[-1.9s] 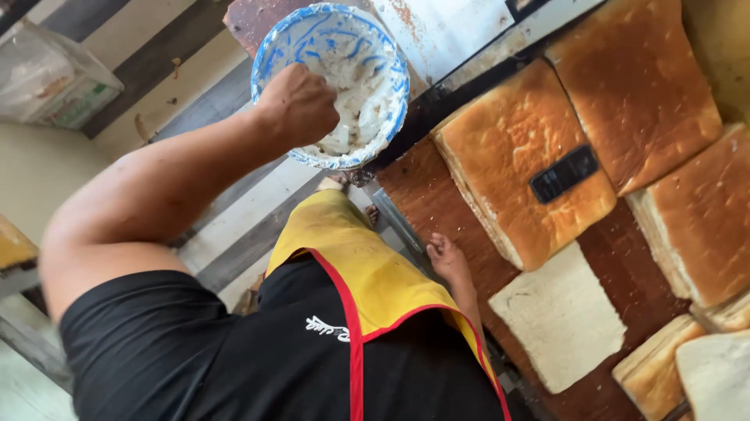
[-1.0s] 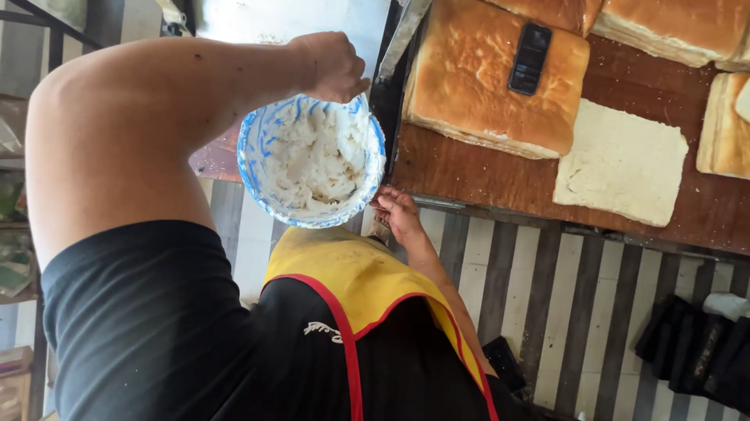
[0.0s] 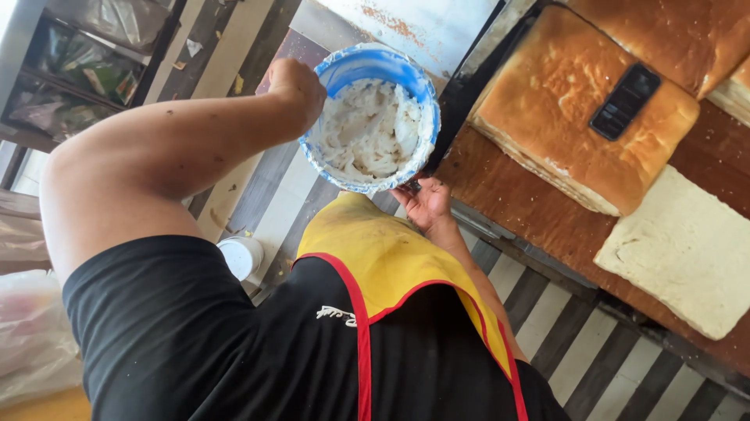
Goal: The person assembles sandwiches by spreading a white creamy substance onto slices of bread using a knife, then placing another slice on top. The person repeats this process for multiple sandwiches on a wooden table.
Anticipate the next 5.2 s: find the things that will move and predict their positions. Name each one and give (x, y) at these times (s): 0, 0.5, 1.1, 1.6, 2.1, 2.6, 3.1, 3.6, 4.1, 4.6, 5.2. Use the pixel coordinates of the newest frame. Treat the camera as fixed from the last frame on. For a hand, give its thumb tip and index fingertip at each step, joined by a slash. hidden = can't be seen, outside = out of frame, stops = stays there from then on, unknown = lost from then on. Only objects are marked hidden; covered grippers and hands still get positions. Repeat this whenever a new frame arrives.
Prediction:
long metal spreading knife with black handle: (361, 108) (343, 127) (345, 140) (381, 170) (508, 247) (715, 351) (664, 288) (628, 309) (567, 289) (570, 285) (438, 229)
left hand: (296, 108)/(301, 98) (301, 140)/(307, 129) (315, 152)/(304, 154) (330, 205)/(326, 199) (429, 263)/(436, 250) (611, 318)/(651, 315) (582, 281)/(608, 277) (558, 309)/(563, 297) (516, 298)/(508, 292) (525, 302)/(538, 291) (434, 254)/(422, 254)
right hand: (421, 180)/(405, 171) (432, 178)/(416, 166) (441, 191)/(424, 182) (456, 240)/(448, 229) (467, 304)/(467, 296) (515, 388)/(519, 380) (603, 411)/(603, 401) (652, 386)/(666, 390) (652, 354)/(693, 332) (645, 343)/(686, 321) (721, 390)/outside

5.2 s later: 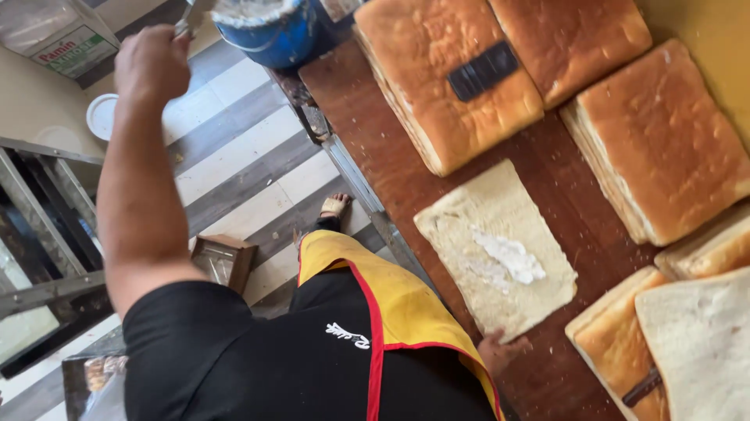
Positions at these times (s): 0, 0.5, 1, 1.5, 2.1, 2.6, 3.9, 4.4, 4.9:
long metal spreading knife with black handle: (196, 14) (291, 29) (299, 49) (436, 169) (417, 185) (453, 193) (478, 220) (466, 254) (447, 197)
left hand: (185, 38)/(181, 44) (285, 49)/(288, 68) (281, 122)/(289, 113) (371, 192)/(383, 176) (357, 214)/(364, 199) (415, 205)/(417, 198) (437, 234)/(440, 227) (428, 253)/(432, 246) (409, 218)/(411, 208)
right hand: (501, 326)/(529, 341) (491, 327)/(508, 342) (504, 308)/(521, 315) (482, 308)/(500, 317) (480, 294)/(508, 305) (438, 309)/(465, 302) (438, 308)/(459, 295) stops

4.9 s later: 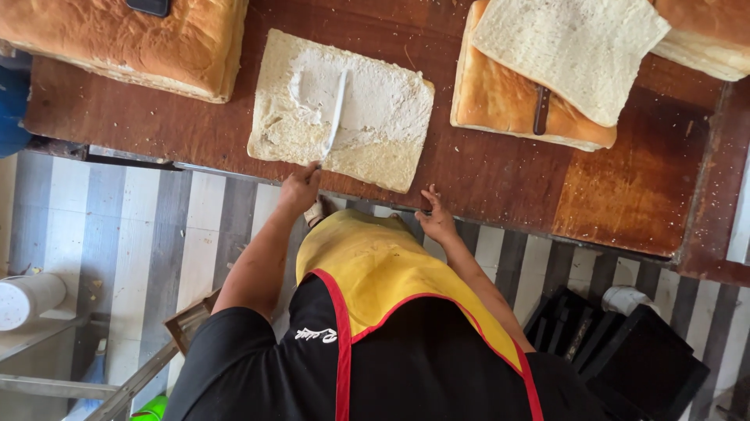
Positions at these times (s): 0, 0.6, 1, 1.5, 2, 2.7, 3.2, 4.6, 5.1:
long metal spreading knife with black handle: (334, 124) (402, 146) (353, 164) (385, 195) (378, 161) (342, 148) (260, 115) (293, 140) (316, 162)
left hand: (319, 170)/(317, 160) (372, 178)/(373, 169) (322, 210)/(324, 198) (346, 216)/(351, 205) (348, 194)/(348, 182) (314, 190)/(316, 173) (262, 171)/(254, 157) (286, 207)/(283, 194) (299, 214)/(298, 198)
right hand: (416, 213)/(424, 189) (417, 213)/(425, 189) (446, 204)/(449, 195) (473, 197)/(482, 183) (451, 198)/(459, 182) (396, 183)/(422, 157) (398, 193)/(415, 159) stops

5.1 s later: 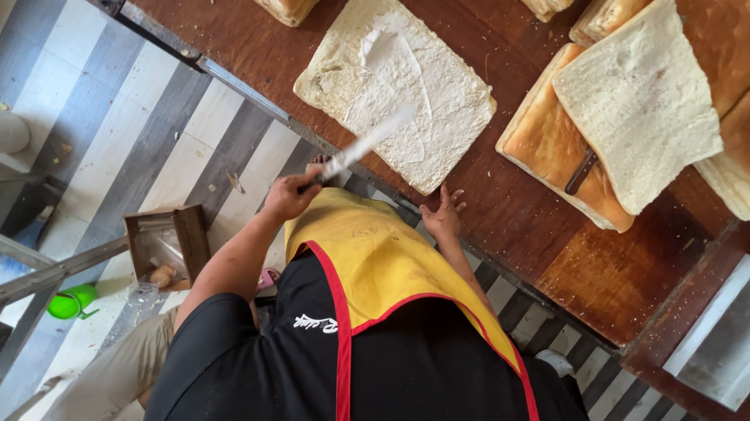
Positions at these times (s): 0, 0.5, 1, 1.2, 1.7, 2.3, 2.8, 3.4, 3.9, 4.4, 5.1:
long metal spreading knife with black handle: (357, 150) (294, 114) (321, 39) (339, 27) (320, 39) (285, 146) (358, 128) (307, 107) (337, 102) (297, 97) (317, 53)
left hand: (319, 194)/(324, 177) (276, 172)/(272, 153) (287, 81)/(287, 69) (299, 85)/(304, 64) (294, 104)/(291, 76) (264, 202)/(258, 183) (317, 165)/(324, 141) (283, 163)/(280, 143) (309, 156)/(306, 134) (283, 156)/(276, 135) (297, 111)/(295, 83)
right hand: (419, 208)/(445, 181) (418, 210)/(444, 183) (420, 215)/(444, 188) (420, 215)/(443, 189) (421, 218)/(446, 192) (421, 220)/(449, 192) (427, 221)/(454, 192) stops

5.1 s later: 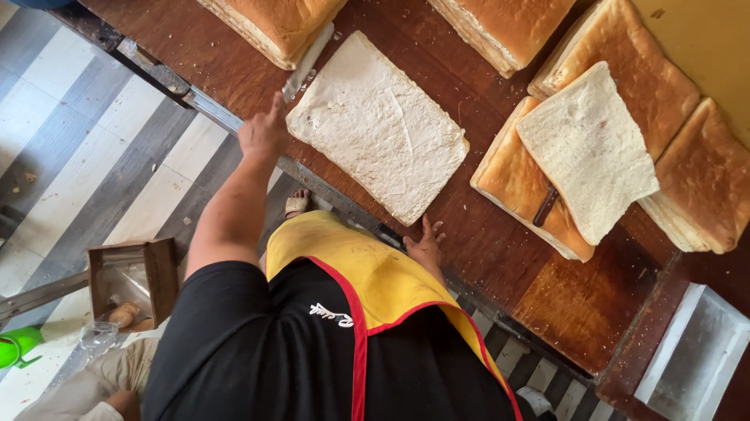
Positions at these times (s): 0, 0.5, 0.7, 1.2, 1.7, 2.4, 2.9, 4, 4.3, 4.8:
long metal spreading knife with black handle: (302, 70) (274, 151) (246, 148) (352, 138) (346, 112) (346, 197) outside outside outside hidden
left hand: (280, 122)/(280, 95) (251, 202)/(244, 186) (238, 206)/(228, 192) (326, 186)/(327, 172) (323, 156)/(324, 146) (328, 210)/(340, 207) (84, 36)/outside (247, 76)/(210, 23) (249, 94)/(237, 68) (275, 69)/(278, 66)
right hand: (403, 239)/(427, 213) (401, 241)/(426, 214) (402, 240)/(428, 214) (397, 236)/(422, 211) (409, 241)/(428, 232) (424, 246)/(442, 238) (433, 244)/(452, 245) (356, 225)/(364, 220) (365, 236)/(373, 231) (438, 261)/(446, 258)

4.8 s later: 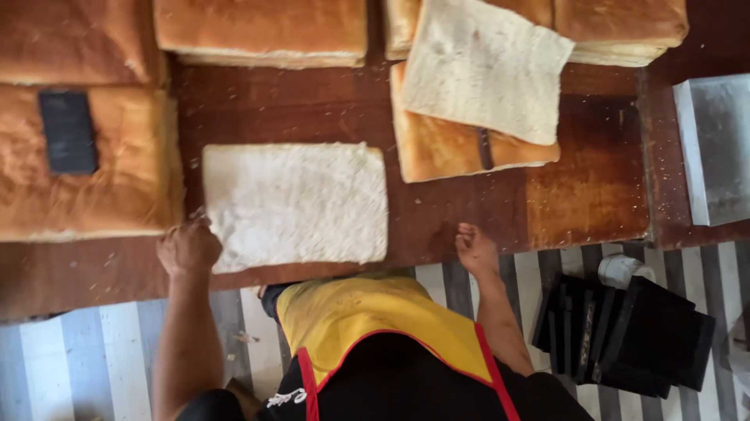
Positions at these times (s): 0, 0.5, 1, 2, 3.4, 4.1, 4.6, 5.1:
large bread slice with one golden crust side: (487, 68) (487, 68) (490, 62) (458, 186) (330, 179) (341, 188) (346, 192) (349, 191)
left hand: (209, 229)/(209, 223) (425, 112)/(419, 88) (431, 58)/(405, 46) (353, 177)/(342, 156) (285, 224)/(281, 220) (274, 242)/(261, 239) (272, 234)/(260, 227) (273, 196)/(257, 186)
right hand: (456, 232)/(462, 221) (540, 137)/(545, 129) (540, 53)/(551, 44) (595, 121)/(606, 87) (431, 199)/(432, 195) (432, 204)/(433, 202) (423, 209)/(427, 209) (417, 184)/(417, 177)

